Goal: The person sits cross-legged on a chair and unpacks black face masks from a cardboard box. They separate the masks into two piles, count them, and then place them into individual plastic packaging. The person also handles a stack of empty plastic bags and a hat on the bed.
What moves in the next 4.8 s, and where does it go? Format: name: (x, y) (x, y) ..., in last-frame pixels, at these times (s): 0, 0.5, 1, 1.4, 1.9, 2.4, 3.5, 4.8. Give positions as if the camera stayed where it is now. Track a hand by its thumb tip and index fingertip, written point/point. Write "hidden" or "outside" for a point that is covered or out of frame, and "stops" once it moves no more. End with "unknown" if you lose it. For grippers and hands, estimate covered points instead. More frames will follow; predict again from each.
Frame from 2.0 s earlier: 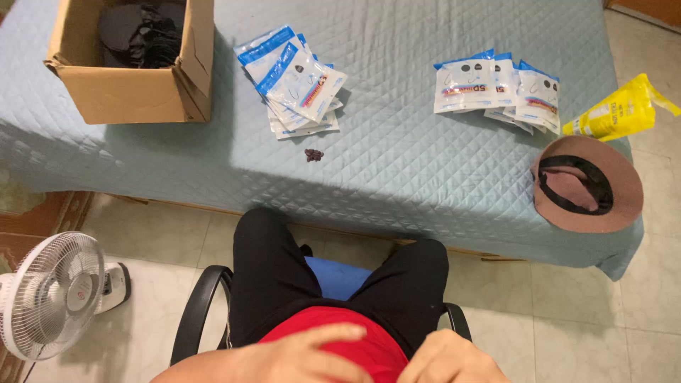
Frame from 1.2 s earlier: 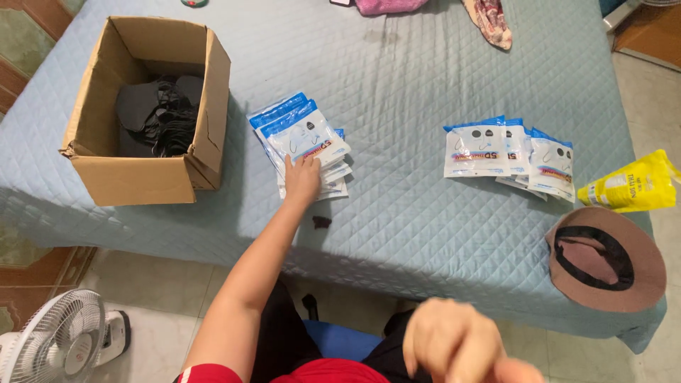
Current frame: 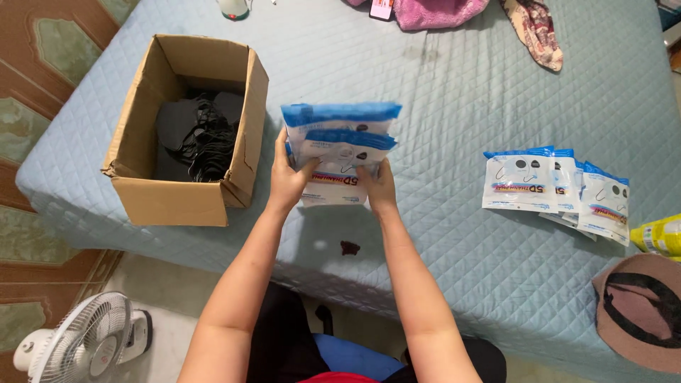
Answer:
stack of white and blue plastic bags: (337, 152) (327, 173) (328, 195) stops
open cardboard box: (189, 130) (189, 130) (189, 130) (202, 139) (228, 183) (223, 187) stops
bunch of black face masks: hidden hidden hidden (207, 142) (207, 142) (238, 178) (339, 249) (427, 335)
left hand: (321, 158)/(288, 122) (308, 167)/(285, 140) (288, 175)/(288, 158) (242, 196)/(240, 197) (268, 256)/(256, 258) (234, 168)/(210, 174) (336, 264)/(315, 234) (407, 332)/(399, 302)
right hand: (360, 172)/(375, 156) (349, 170)/(360, 166) (346, 195)/(366, 186) (385, 225)/(398, 214) (411, 260)/(414, 246) (416, 257)/(418, 245) (366, 330)/(353, 296) (434, 332)/(420, 324)

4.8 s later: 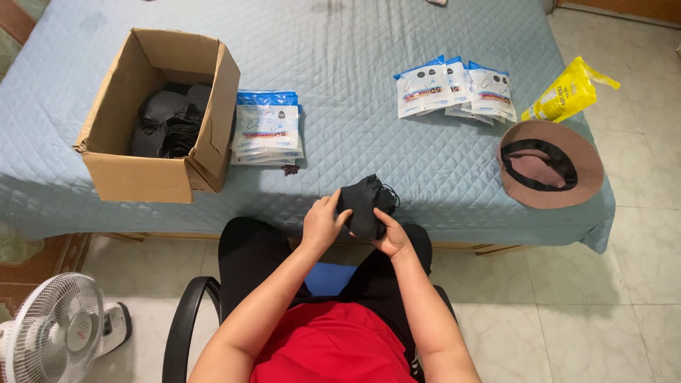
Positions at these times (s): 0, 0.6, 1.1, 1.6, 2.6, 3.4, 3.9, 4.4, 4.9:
bunch of black face masks: (365, 207) (360, 214) (340, 207) (363, 205) (375, 189) (389, 187) (390, 190) (390, 189) (364, 168)
single black face mask: hidden hidden hidden hidden hidden (344, 156) (343, 131) stops
left hand: (350, 212)/(339, 190) (358, 216)/(348, 206) (338, 219)/(343, 215) (367, 235)/(368, 204) (353, 191)/(350, 185) (322, 164)/(317, 158) (349, 167)/(348, 169) (364, 176)/(350, 166) (359, 189)/(363, 160)
right hand: (372, 207)/(361, 207) (363, 213)/(358, 213) (364, 203)/(338, 210) (378, 194)/(356, 204) (384, 195)/(376, 191) (398, 197)/(394, 194) (397, 199)/(392, 196) (401, 192)/(387, 193) (364, 209)/(354, 206)

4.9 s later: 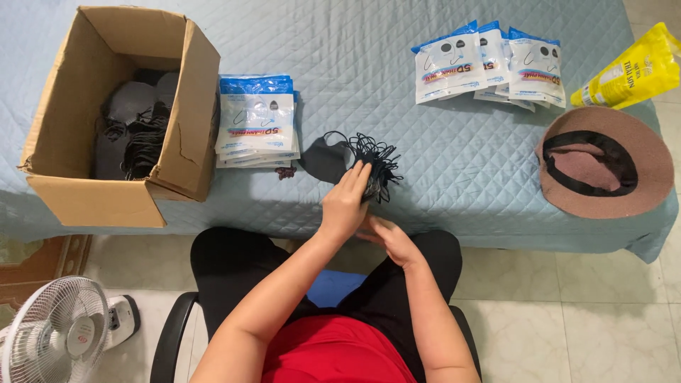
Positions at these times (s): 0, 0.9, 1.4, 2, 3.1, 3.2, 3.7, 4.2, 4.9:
bunch of black face masks: (370, 172) (400, 197) (391, 199) (390, 200) (388, 201) (388, 202) (391, 200) stops
single black face mask: hidden hidden hidden hidden hidden hidden (365, 155) (338, 169) (335, 163)
left hand: (365, 196)/(369, 164) (344, 174)/(336, 150) (339, 171)/(337, 148) (334, 172)/(329, 140) (364, 200)/(358, 188) (364, 199)/(360, 190) (335, 154)/(337, 146) (311, 165)/(314, 158) (368, 195)/(361, 176)
right hand: (370, 217)/(359, 212) (418, 192)/(403, 186) (404, 203)/(394, 194) (403, 203)/(394, 194) (394, 204)/(390, 194) (395, 204)/(390, 194) (398, 206)/(396, 188) stops

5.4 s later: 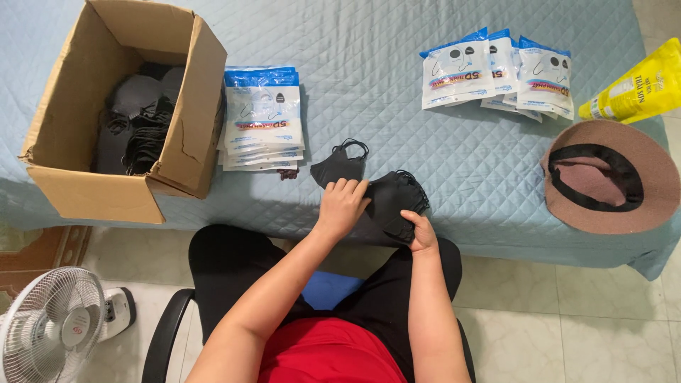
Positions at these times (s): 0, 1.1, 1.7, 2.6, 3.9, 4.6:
single black face mask: hidden hidden hidden (344, 163) (327, 179) (327, 179)
left hand: (367, 201)/(366, 181) (319, 171)/(321, 160) (338, 179)/(331, 165) (323, 168)/(324, 160) (328, 215)/(328, 212) (335, 374)/(358, 366)

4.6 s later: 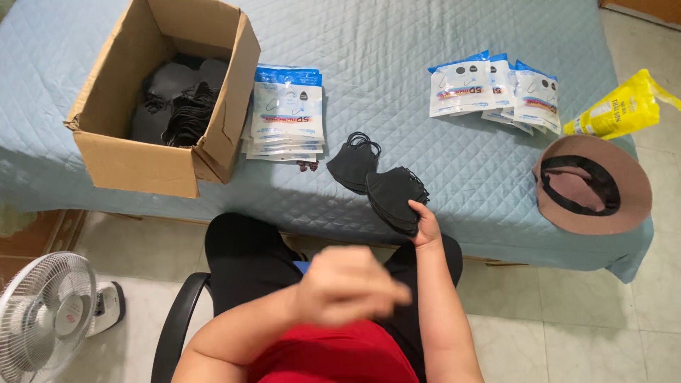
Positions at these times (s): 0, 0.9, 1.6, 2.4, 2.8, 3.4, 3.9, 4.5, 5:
bunch of black face masks: (396, 197) (385, 202) (400, 192) (389, 182) (391, 183) (404, 185) (403, 181) (401, 180) (384, 152)
single black face mask: hidden hidden (352, 168) (353, 153) (353, 153) hidden hidden hidden hidden
single black face mask: hidden hidden hidden hidden hidden (366, 147) (358, 166) (352, 165) (352, 165)
left hand: (387, 303)/(405, 298) (356, 186)/(358, 182) (330, 168)/(332, 160) (365, 171)/(356, 162) (364, 174)/(357, 164) (339, 154)/(334, 152) (336, 170)/(337, 161) (334, 177)/(326, 159) (333, 227)/(332, 236)
right hand: (409, 202)/(398, 196) (395, 203)/(390, 193) (413, 193)/(404, 185) (399, 183)/(391, 177) (399, 184)/(393, 176) (406, 185)/(400, 177) (410, 182)/(404, 174) (413, 181)/(406, 175) (396, 152)/(389, 144)

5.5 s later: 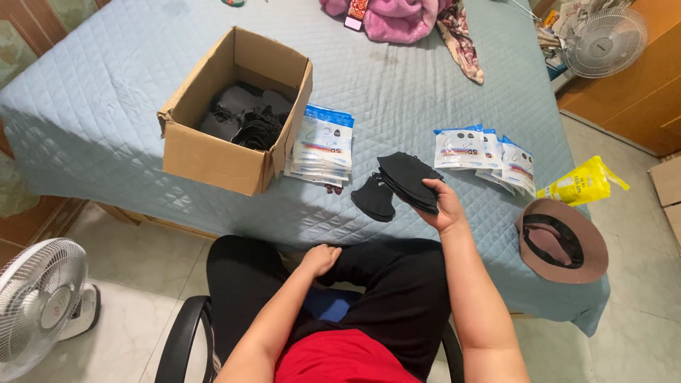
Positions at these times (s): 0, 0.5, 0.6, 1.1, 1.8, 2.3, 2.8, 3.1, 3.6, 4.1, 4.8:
bunch of black face masks: (409, 180) (411, 199) (408, 204) (402, 210) (397, 216) (395, 217) (415, 209) (407, 212) (394, 216) (397, 214) (412, 207)
left hand: (341, 249)/(334, 255) (349, 279)/(338, 287) (348, 279)/(335, 289) (343, 279)/(335, 282) (378, 207)/(375, 198) (373, 208)/(369, 205) (352, 194)/(350, 193) (348, 200)/(348, 195) (362, 195)/(361, 188) (375, 206)/(375, 198) (348, 196)/(347, 192)
right hand: (422, 179)/(412, 173) (423, 201)/(418, 194) (417, 206)/(412, 201) (412, 212)/(404, 207) (402, 217)/(397, 210) (402, 216)/(397, 211) (425, 206)/(416, 203) (419, 210)/(410, 206) (403, 217)/(399, 209) (402, 216)/(397, 209) (423, 205)/(415, 202)

